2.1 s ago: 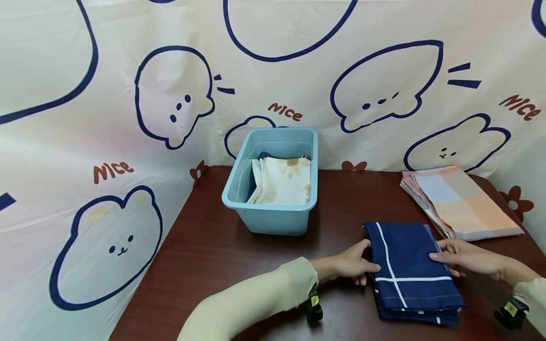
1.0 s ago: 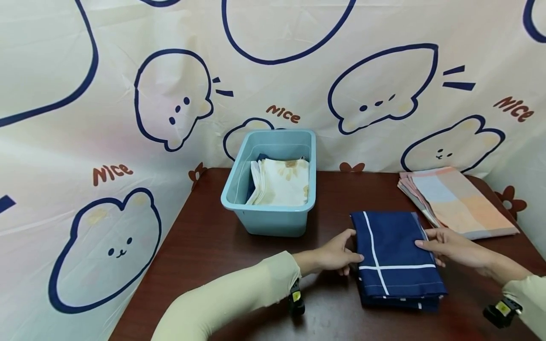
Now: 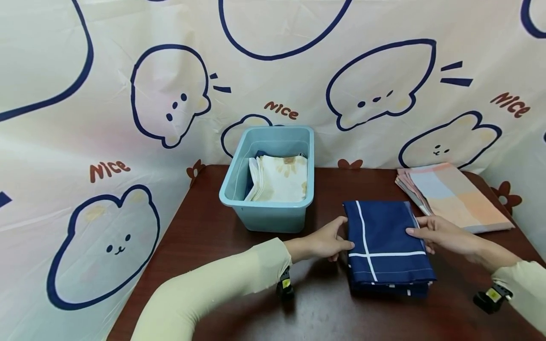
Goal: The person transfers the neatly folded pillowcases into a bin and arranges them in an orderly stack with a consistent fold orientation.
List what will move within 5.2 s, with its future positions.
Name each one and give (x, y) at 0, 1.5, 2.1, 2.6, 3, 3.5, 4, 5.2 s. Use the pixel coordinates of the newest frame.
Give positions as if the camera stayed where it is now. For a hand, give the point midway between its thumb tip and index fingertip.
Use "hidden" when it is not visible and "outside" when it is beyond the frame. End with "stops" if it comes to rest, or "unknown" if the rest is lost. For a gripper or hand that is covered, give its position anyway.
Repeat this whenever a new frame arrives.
navy folded pillowcase with white lines: (387, 244) (384, 226) (379, 219) (370, 213) (366, 208) (358, 199) (348, 189) (322, 177)
left hand: (348, 232) (343, 211) (339, 203) (331, 196) (325, 191) (318, 183) (309, 173) (288, 157)
right hand: (399, 231) (396, 214) (391, 205) (383, 200) (379, 192) (371, 183) (362, 176) (340, 165)

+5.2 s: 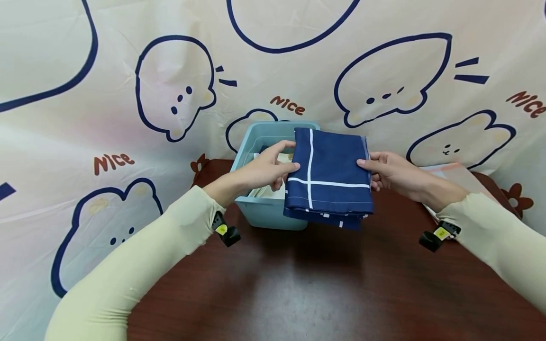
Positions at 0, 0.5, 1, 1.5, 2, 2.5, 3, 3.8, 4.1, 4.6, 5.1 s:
navy folded pillowcase with white lines: (329, 175) (317, 168) (306, 163) (297, 158) (287, 154) (284, 149) (283, 149) (282, 159) (282, 161) stops
left hand: (295, 154) (284, 148) (274, 144) (266, 138) (257, 135) (255, 134) (254, 136) (254, 148) (254, 151) stops
right hand: (348, 164) (337, 158) (326, 153) (317, 147) (309, 142) (303, 138) (301, 140) (299, 151) (299, 152) stops

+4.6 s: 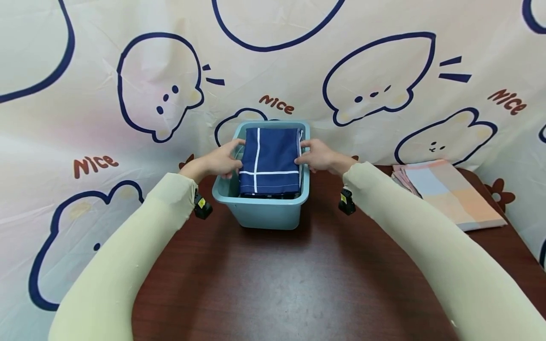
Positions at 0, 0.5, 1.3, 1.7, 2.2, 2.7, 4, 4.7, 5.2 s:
navy folded pillowcase with white lines: (270, 162) (269, 162) (269, 161) (269, 162) (268, 163) (275, 172) stops
left hand: (241, 153) (239, 153) (240, 151) (241, 152) (241, 152) (243, 153) (258, 156) (268, 160) (279, 166)
right hand: (289, 153) (287, 154) (288, 152) (287, 153) (287, 154) (285, 154) (292, 158) (300, 165) (309, 174)

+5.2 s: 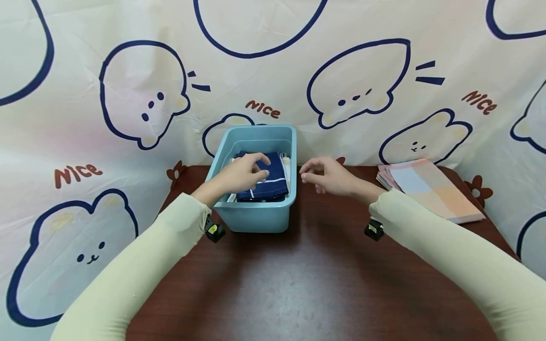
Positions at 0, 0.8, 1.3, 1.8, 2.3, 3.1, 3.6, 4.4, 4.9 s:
left hand: (265, 169) (282, 177) (293, 180) (310, 182) (318, 191) (332, 202) (337, 212) (337, 226) (337, 230)
right hand: (295, 176) (322, 183) (337, 184) (351, 183) (365, 183) (374, 185) (379, 186) (391, 191) (406, 193)

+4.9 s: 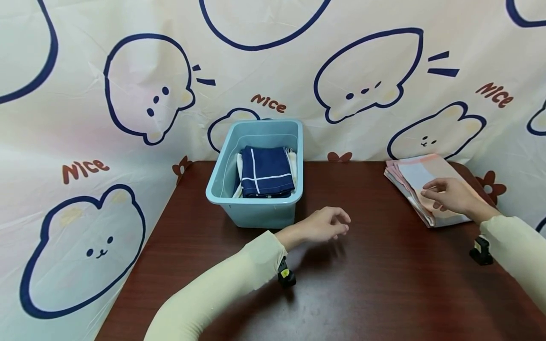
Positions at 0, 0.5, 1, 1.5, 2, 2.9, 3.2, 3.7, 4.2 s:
pastel plaid folded pillowcase: (435, 189) (435, 189) (435, 189) (435, 189) (437, 189) (427, 200) (423, 205) stops
left hand: (344, 227) (346, 230) (351, 234) (355, 232) (355, 231) (358, 232) (358, 232) (363, 233) (374, 223)
right hand: (416, 190) (431, 194) (445, 198) (436, 203) (427, 210) (414, 225) (409, 231) (422, 211) (450, 203)

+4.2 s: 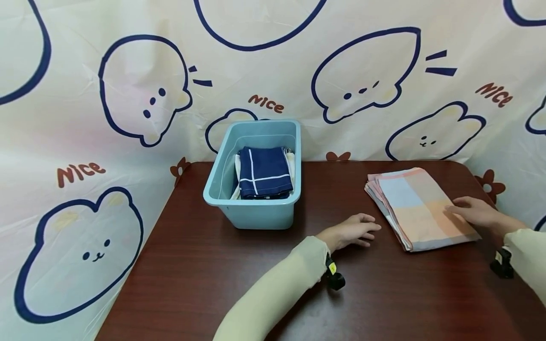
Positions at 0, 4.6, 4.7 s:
pastel plaid folded pillowcase: (420, 208) (407, 233) (406, 231)
left hand: (372, 224) (366, 232) (364, 231)
right hand: (449, 203) (430, 233) (430, 232)

